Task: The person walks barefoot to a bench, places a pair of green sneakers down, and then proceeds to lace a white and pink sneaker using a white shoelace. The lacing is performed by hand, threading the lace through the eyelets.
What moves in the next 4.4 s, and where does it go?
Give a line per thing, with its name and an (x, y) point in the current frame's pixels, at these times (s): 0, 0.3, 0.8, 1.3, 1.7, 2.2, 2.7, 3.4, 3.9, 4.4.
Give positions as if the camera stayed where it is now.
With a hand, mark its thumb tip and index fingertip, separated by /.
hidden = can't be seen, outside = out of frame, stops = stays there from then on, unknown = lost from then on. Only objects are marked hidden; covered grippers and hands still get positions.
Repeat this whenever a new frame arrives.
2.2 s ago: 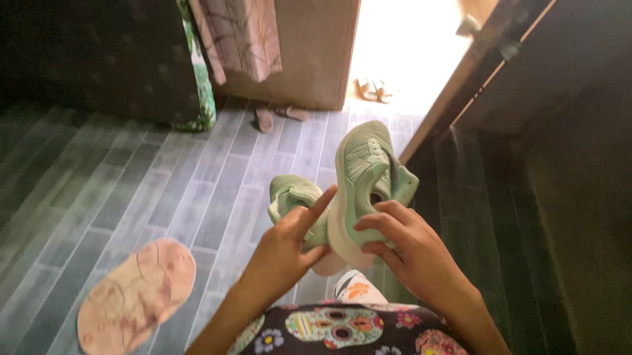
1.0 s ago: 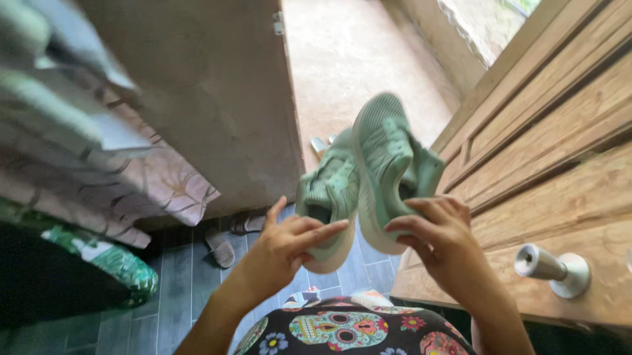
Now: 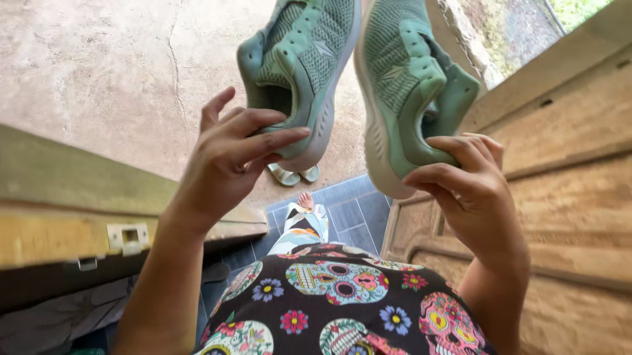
mint green sneaker: (301, 74) (371, 61) (367, 32) (363, 30) (364, 35) (362, 28) (331, 43) (354, 31) (331, 33) (244, 60)
mint green sneaker: (410, 89) (450, 82) (451, 39) (451, 31) (449, 41) (446, 31) (462, 12) (439, 11) outside (316, 16)
left hand: (283, 156)/(301, 137) (352, 155)/(379, 138) (356, 125)/(380, 102) (353, 120)/(381, 100) (360, 122)/(379, 100) (361, 116)/(380, 93) (335, 117)/(350, 98) (358, 101)/(371, 88) (347, 99)/(359, 86) (285, 123)/(292, 108)
right hand: (416, 186)/(412, 177) (444, 163)/(437, 151) (468, 112)/(453, 101) (467, 107)/(458, 96) (458, 109)/(447, 100) (463, 97)/(446, 93) (477, 87)/(466, 72) (457, 76)/(441, 65) (438, 61)/(426, 53) (361, 69)/(346, 65)

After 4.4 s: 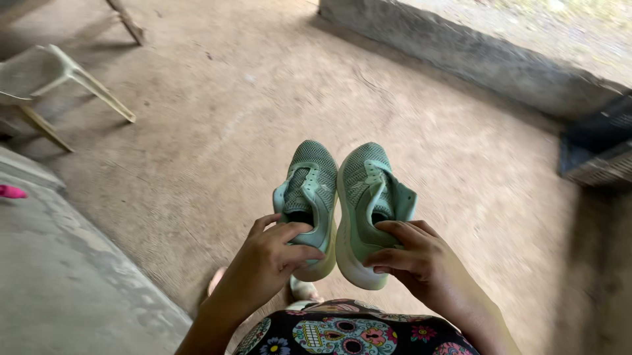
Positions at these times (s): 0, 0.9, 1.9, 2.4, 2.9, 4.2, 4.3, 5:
mint green sneaker: (308, 202) (187, 136) (105, 36) (41, 28) outside (9, 24) stops
mint green sneaker: (372, 210) (239, 108) (146, 14) (72, 4) outside (35, 10) stops
left hand: (306, 263)/(316, 256) (190, 145)/(199, 129) outside outside outside outside outside outside
right hand: (382, 267)/(370, 260) (229, 95)/(216, 96) outside outside outside outside outside outside

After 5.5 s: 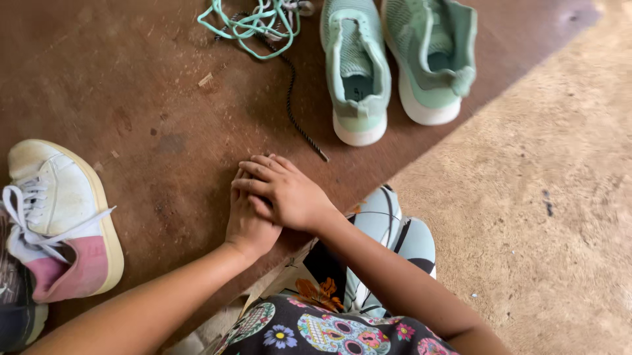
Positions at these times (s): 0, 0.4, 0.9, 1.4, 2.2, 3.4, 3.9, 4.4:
mint green sneaker: (355, 67) (355, 67) (355, 67) (355, 67) (355, 67) (355, 67) (355, 67) (377, 67)
white and pink sneaker without laces: outside outside outside outside outside (155, 151) (212, 205) (234, 167)
left hand: (282, 199)/(273, 163) (292, 204)/(276, 174) (295, 198)/(290, 168) (313, 135)/(296, 90) outside (179, 217)/(150, 216) (218, 206)/(199, 180) (223, 166)/(210, 141)
right hand: (252, 205)/(237, 182) (267, 203)/(260, 186) (282, 192)/(281, 181) (321, 134)/(326, 100) (320, 122)/(341, 86) (314, 145)/(338, 112) (309, 155)/(309, 127) (353, 106)/(333, 70)

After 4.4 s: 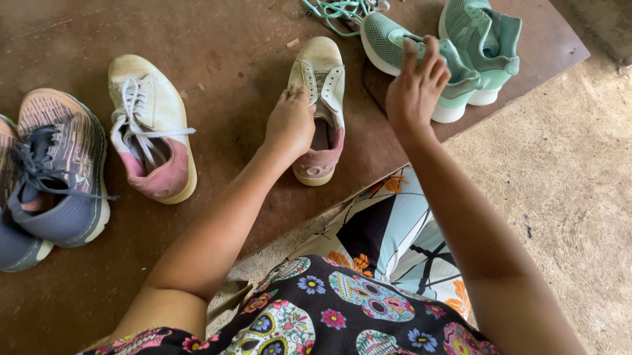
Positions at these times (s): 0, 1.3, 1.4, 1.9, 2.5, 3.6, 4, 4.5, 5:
mint green sneaker: (420, 65) (440, 55) stops
white shoelace: (359, 1) (359, 1) (359, 1) (359, 1) outside (369, 26) (360, 57) (363, 59) (403, 17)
tangle of mint green and black shoelaces: (341, 12) (341, 12) (341, 12) (341, 12) (334, 0) (374, 11) (352, 28) (374, 32) (374, 32)
left hand: (312, 106)/(303, 88) (351, 76)/(348, 53) (369, 59)/(365, 37) (377, 24)/(377, 19) (370, 14)/(368, 20) outside (360, 39)/(359, 31) (383, 31)/(387, 23) (344, 35)/(347, 33)
right hand: (415, 74)/(410, 40) (353, 91)/(381, 48) (352, 91)/(382, 51) (360, 88)/(386, 52) (364, 89)/(387, 54) (364, 93)/(365, 67) (394, 39)/(394, 33) (380, 19)/(365, 44) outside/(461, 18)

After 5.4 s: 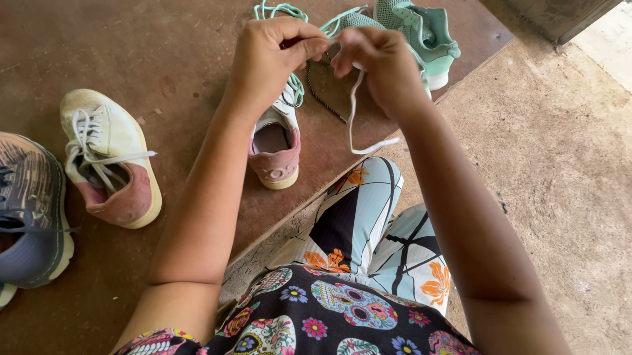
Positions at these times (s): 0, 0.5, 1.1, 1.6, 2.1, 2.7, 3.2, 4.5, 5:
white shoelace: (355, 84) (333, 29) (388, 57) (399, 95) (411, 95) (375, 133) (378, 106) (375, 105) (352, 135)
left hand: (324, 42)/(325, 39) (277, 55)/(280, 55) (400, 46)/(402, 25) (398, 91)/(397, 103) (298, 82)/(302, 93) (364, 131)/(372, 123) (284, 81)/(286, 76) (297, 55)/(302, 78) (310, 96)/(320, 104)

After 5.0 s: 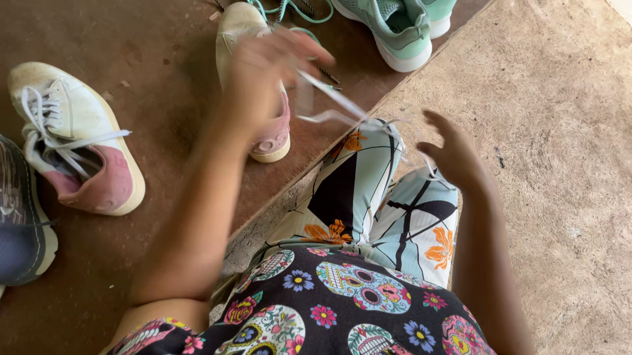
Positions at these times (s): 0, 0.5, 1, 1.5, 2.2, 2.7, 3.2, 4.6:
white shoelace: (341, 102) (414, 82) (407, 88) (427, 90) (435, 88) (376, 65) (318, 57) (263, 86)
left hand: (290, 57)/(302, 66) (381, 91)/(392, 61) (396, 90)/(407, 78) (401, 82)/(396, 71) (415, 97)/(410, 87) (341, 26)/(349, 24) outside (225, 21)/(241, 26)
right hand: (416, 142)/(423, 109) (425, 93)/(409, 103) (415, 102)/(402, 116) (421, 102)/(415, 104) (424, 95)/(424, 105) (403, 102)/(391, 116) (384, 118)/(382, 128) (415, 132)/(401, 133)

